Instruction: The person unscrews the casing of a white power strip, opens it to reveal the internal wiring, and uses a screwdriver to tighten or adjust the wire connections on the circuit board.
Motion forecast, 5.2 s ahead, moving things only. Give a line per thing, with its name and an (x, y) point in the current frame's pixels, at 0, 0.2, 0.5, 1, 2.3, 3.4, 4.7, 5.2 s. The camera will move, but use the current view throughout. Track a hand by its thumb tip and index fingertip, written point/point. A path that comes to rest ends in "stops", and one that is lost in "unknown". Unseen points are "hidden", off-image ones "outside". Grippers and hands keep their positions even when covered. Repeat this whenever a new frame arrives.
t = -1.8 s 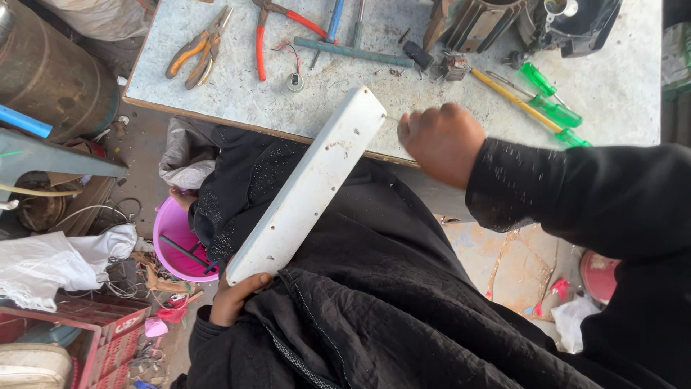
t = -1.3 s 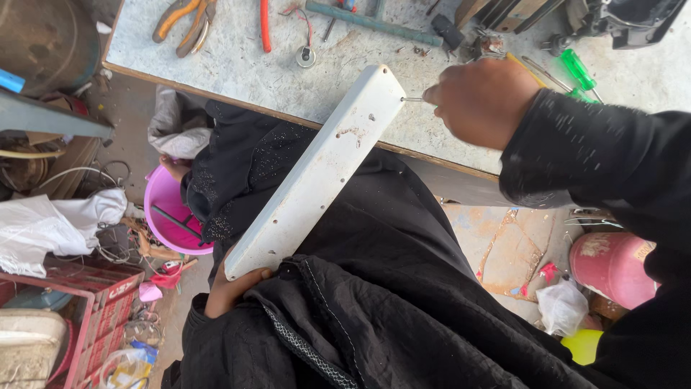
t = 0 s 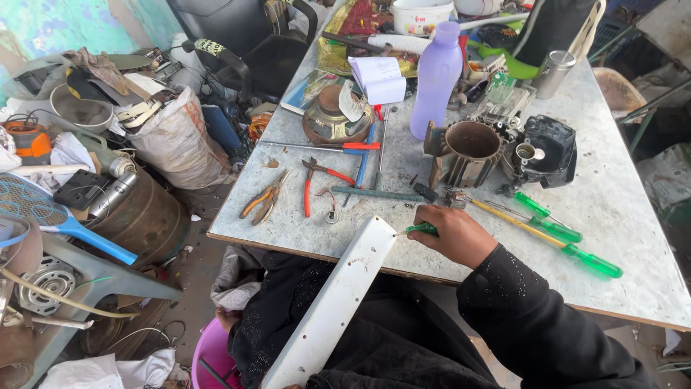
white power strip: (333, 305) (336, 301) (338, 294) (336, 300) (343, 292) (329, 297) (329, 301) (327, 270)
small green-handled screwdriver: (417, 229) (422, 225) (419, 211) (411, 212) (405, 209) (399, 213) (402, 213) (431, 197)
left hand: (297, 335)/(294, 316) (293, 325)/(291, 306) (279, 313)/(277, 297) (274, 297)/(274, 282) (276, 292)/(280, 282) (285, 379)/(293, 357) (293, 381)/(297, 363) (293, 348)/(293, 327)
right hand: (409, 238)/(422, 227) (413, 233)/(423, 220) (411, 212)/(425, 192) (412, 216)/(405, 191) (407, 194)/(401, 181) (406, 205)/(409, 187) (419, 212)/(405, 195) (443, 220)/(433, 222)

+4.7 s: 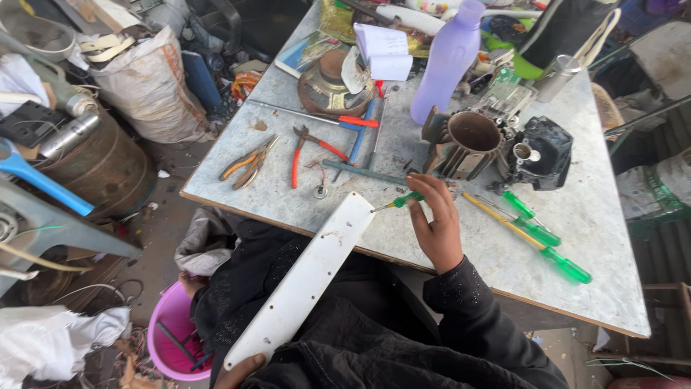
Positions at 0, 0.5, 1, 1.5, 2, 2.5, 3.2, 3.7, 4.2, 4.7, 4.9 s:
white power strip: (302, 281) (309, 249) (352, 208) (309, 228) (313, 282) (314, 281) (311, 285) stops
small green-handled screwdriver: (401, 201) (431, 188) (451, 198) (439, 203) (421, 212) (410, 207) (415, 195) (420, 208) (403, 210) stops
left hand: (259, 357)/(262, 339) (266, 324)/(267, 303) (315, 270)/(325, 238) (266, 297)/(261, 268) (250, 346)/(254, 324) (252, 346)/(254, 326) (250, 352)/(251, 332) (246, 351)/(251, 332) (248, 353)/(252, 333) stops
right hand: (417, 202)/(407, 183) (438, 213)/(430, 213) (462, 210)/(454, 214) (453, 202)/(462, 188) (429, 206)/(441, 198) (419, 202)/(431, 194) (426, 179)/(434, 179) (442, 198)/(451, 200) (408, 205)/(420, 203) (371, 228)/(367, 222) (367, 234)/(356, 227)

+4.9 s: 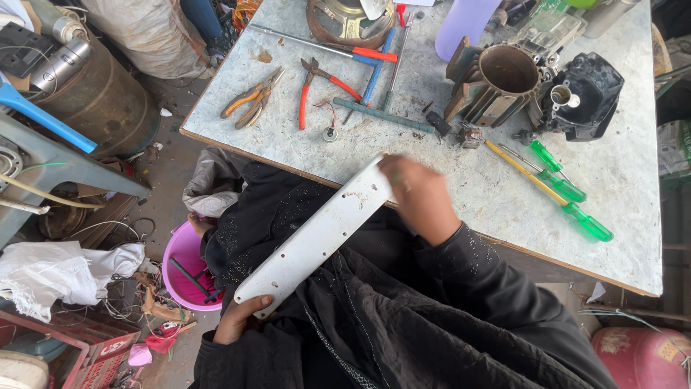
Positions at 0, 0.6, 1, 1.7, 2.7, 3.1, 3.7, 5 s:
small green-handled screwdriver: (426, 151) (423, 147) (418, 181) (448, 168) (442, 171) (424, 157) (393, 127) (396, 138)
right hand: (386, 182)/(374, 174) (426, 135)/(439, 130) (417, 187)/(422, 189) (467, 163)/(482, 165) (455, 163)/(472, 166) (421, 150)/(437, 148) (381, 120)/(390, 99) (388, 122)/(386, 101)

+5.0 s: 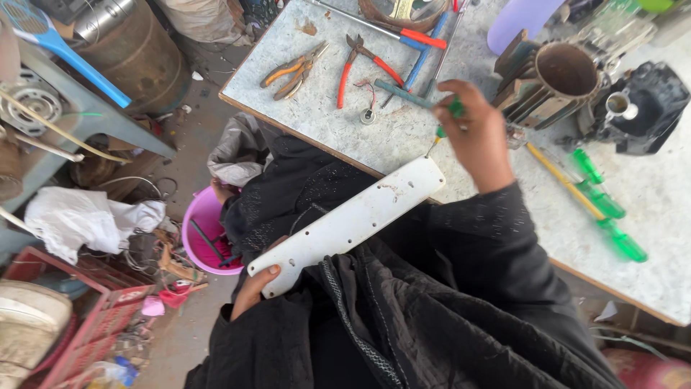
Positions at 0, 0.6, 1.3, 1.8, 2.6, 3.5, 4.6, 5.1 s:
small green-handled screwdriver: (443, 129) (453, 126) (446, 135) (440, 134) (444, 134) (457, 128) (445, 115) (459, 129)
left hand: (273, 268)/(287, 244) (272, 264)/(283, 244) (264, 264)/(273, 254) (264, 264)/(275, 249) (266, 264)/(276, 247) (270, 262)/(278, 241) (277, 263)/(285, 244) (275, 265)/(283, 246)
right hand: (437, 110)/(439, 88) (448, 131)/(442, 105) (436, 123)/(453, 107) (439, 127)/(442, 105) (441, 116)/(452, 96) (461, 107)/(465, 92) (434, 114)/(420, 106) (486, 90)/(485, 96)

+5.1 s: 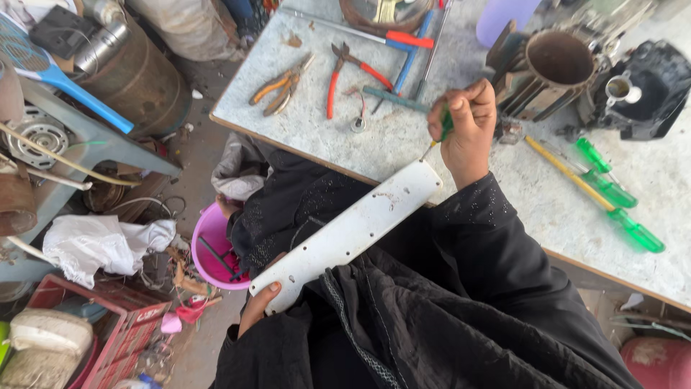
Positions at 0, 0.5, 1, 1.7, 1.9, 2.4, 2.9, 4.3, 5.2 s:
small green-handled screwdriver: (441, 133) (440, 137) (431, 131) (424, 139) (432, 144) (450, 153) (472, 164) (461, 166) (449, 147)
left hand: (274, 284)/(283, 263) (279, 287)/(286, 267) (273, 286)/(281, 268) (271, 283)/(280, 263) (271, 284)/(281, 265) (272, 289)/(284, 277) (294, 303)/(287, 267) (303, 308)/(294, 266) (311, 311)/(303, 266)
right hand: (461, 91)/(463, 96) (463, 92)/(457, 90) (432, 113)/(439, 99) (425, 129)/(420, 110) (436, 132)/(438, 119) (469, 139)/(464, 126) (482, 160)/(491, 169) (473, 170)/(471, 163) (462, 157)/(448, 148)

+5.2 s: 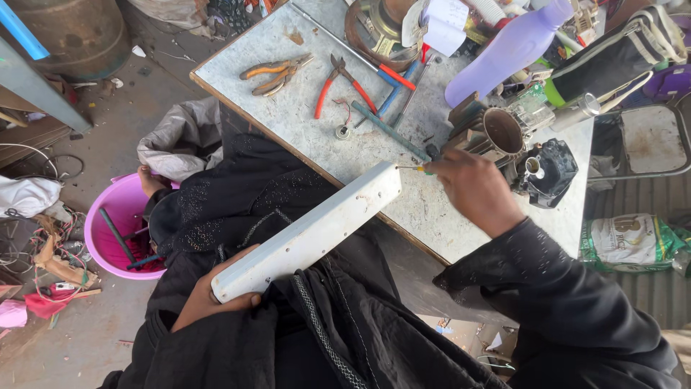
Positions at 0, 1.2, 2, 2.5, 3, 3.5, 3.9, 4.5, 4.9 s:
white power strip: (309, 232) (307, 234) (307, 225) (304, 223) (298, 221) (314, 194) (318, 181) (321, 176) (335, 192)
small green-handled screwdriver: (428, 169) (428, 176) (416, 164) (418, 176) (422, 194) (415, 204) (372, 227) (363, 223) (398, 210)
left hand: (257, 299)/(256, 253) (262, 305)/(257, 257) (260, 301)/(255, 253) (253, 290)/(249, 250) (232, 278)/(238, 241) (261, 264)/(231, 206) (271, 228)/(237, 187) (286, 237)/(248, 196) (306, 244)/(270, 190)
right hand: (436, 179)/(426, 169) (424, 179)/(430, 172) (421, 177)/(422, 165) (417, 186)/(421, 175) (425, 205)/(420, 185) (416, 217)/(412, 197) (373, 237)/(367, 210) (359, 234)/(356, 208) (392, 218)/(391, 205)

